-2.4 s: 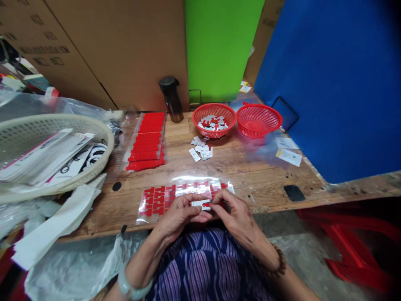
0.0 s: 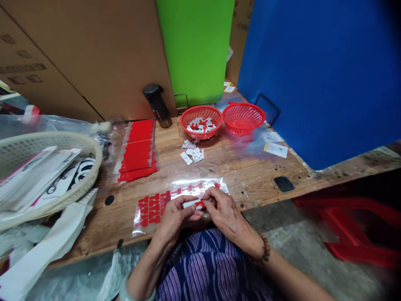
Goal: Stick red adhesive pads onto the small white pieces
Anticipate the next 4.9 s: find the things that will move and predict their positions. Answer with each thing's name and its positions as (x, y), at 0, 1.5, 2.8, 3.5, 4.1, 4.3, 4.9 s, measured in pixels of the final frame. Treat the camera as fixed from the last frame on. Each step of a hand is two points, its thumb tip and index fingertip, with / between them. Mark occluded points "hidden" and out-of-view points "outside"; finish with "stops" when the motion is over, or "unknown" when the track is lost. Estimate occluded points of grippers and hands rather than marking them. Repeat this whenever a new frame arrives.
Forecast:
small white piece: hidden hidden hidden hidden (189, 178) (192, 195) (200, 200)
left hand: (200, 206)/(197, 199) (197, 207)/(194, 200) (196, 201)/(196, 194) (193, 202)/(195, 193) (180, 184)/(188, 186) (194, 192)/(196, 190) (201, 201)/(201, 199)
right hand: (210, 202)/(205, 204) (210, 191)/(206, 196) (198, 205)/(202, 201) (198, 156)/(199, 154) (203, 179)/(198, 184) (208, 196)/(200, 197) (213, 205)/(205, 199)

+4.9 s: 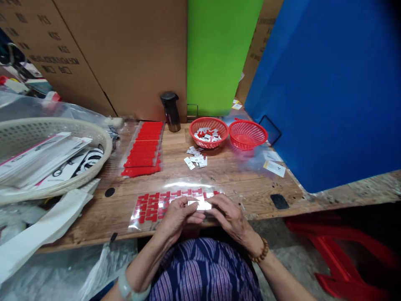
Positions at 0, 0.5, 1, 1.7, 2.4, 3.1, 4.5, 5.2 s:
small white piece: (200, 204) (192, 194) (199, 187) (198, 189) (199, 189) (199, 189) (198, 207) (200, 206)
red adhesive pad: hidden hidden hidden hidden hidden (209, 200) (205, 208) (206, 206)
left hand: (202, 204)/(201, 203) (191, 194)/(189, 194) (200, 188)/(197, 186) (202, 189)/(198, 187) (202, 189)/(198, 187) (202, 189)/(198, 187) (202, 211)/(202, 202) (202, 209)/(203, 200)
right hand: (212, 210)/(205, 204) (225, 202)/(220, 202) (217, 199)/(213, 201) (216, 198)/(211, 199) (215, 199)/(213, 192) (215, 203)/(213, 206) (213, 209)/(214, 209) (213, 208)/(213, 208)

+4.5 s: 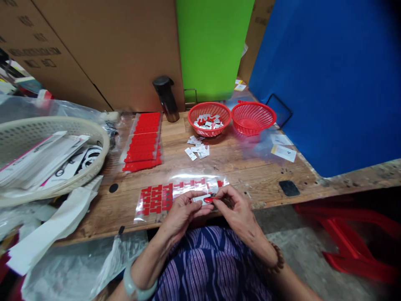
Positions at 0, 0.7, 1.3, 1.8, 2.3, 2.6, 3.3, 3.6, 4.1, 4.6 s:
right hand: (217, 200)/(217, 201) (217, 199)/(217, 200) (217, 199)/(216, 200) (215, 199)/(213, 201) (215, 198)/(212, 200) (215, 198)/(211, 199) (215, 198)/(212, 198) (216, 198)/(212, 198) (214, 192)/(212, 200) (210, 194)/(208, 201)

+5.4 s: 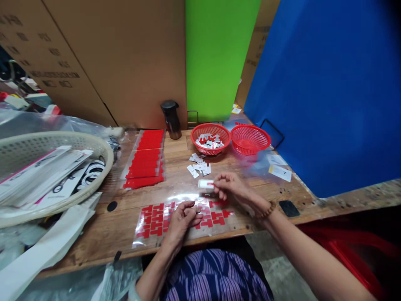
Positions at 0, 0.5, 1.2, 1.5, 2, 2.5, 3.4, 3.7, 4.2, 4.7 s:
small white piece: hidden hidden (205, 174) (204, 207) (209, 216) (196, 206) (206, 207) (206, 208) (206, 208) (209, 216)
left hand: (199, 208)/(195, 203) (199, 208)/(195, 206) (199, 207)/(195, 204) (207, 207)/(203, 205) (214, 215)/(209, 212) (201, 207)/(197, 203) (208, 209)/(205, 205) (208, 209)/(205, 206) (209, 209)/(205, 204) (208, 218)/(207, 212)
right hand: (213, 181)/(216, 183) (205, 164)/(201, 161) (209, 172)/(210, 179) (213, 201)/(213, 207) (220, 222)/(216, 216) (227, 214)/(224, 212) (226, 221)/(221, 221) (226, 221)/(221, 223) (227, 229)/(228, 236) (226, 223)/(228, 225)

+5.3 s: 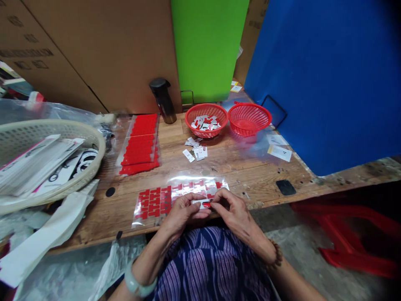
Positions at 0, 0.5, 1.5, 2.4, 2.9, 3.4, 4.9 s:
small white piece: (201, 204) (202, 204) (200, 202) (200, 202) (199, 202) (199, 202) (196, 237)
left hand: (205, 204)/(205, 199) (206, 204)/(205, 198) (208, 205)/(203, 198) (206, 206)/(201, 198) (207, 206)/(201, 199) (206, 206)/(201, 198) (207, 236)/(202, 229)
right hand: (215, 203)/(215, 205) (215, 203)/(215, 204) (212, 204)/(212, 206) (214, 202)/(213, 204) (214, 202)/(212, 203) (214, 201)/(212, 196) (206, 233)/(210, 233)

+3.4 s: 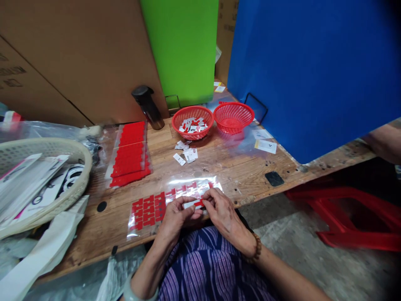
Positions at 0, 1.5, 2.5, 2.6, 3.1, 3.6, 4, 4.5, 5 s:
small white piece: (192, 204) (191, 240) (173, 141) (177, 120) hidden hidden hidden hidden hidden
small white piece: hidden hidden hidden hidden hidden (177, 154) (187, 168) (184, 201) (188, 208)
red adhesive pad: (199, 203) hidden (183, 140) hidden hidden hidden hidden hidden hidden
left hand: (199, 207)/(194, 200) (201, 237)/(196, 231) (178, 140)/(178, 137) (179, 124)/(178, 117) (199, 199)/(201, 183) (211, 205)/(204, 186) (183, 191)/(180, 185) (191, 200)/(185, 202) (189, 206)/(187, 202)
right hand: (207, 201)/(204, 197) (199, 234)/(205, 234) unknown

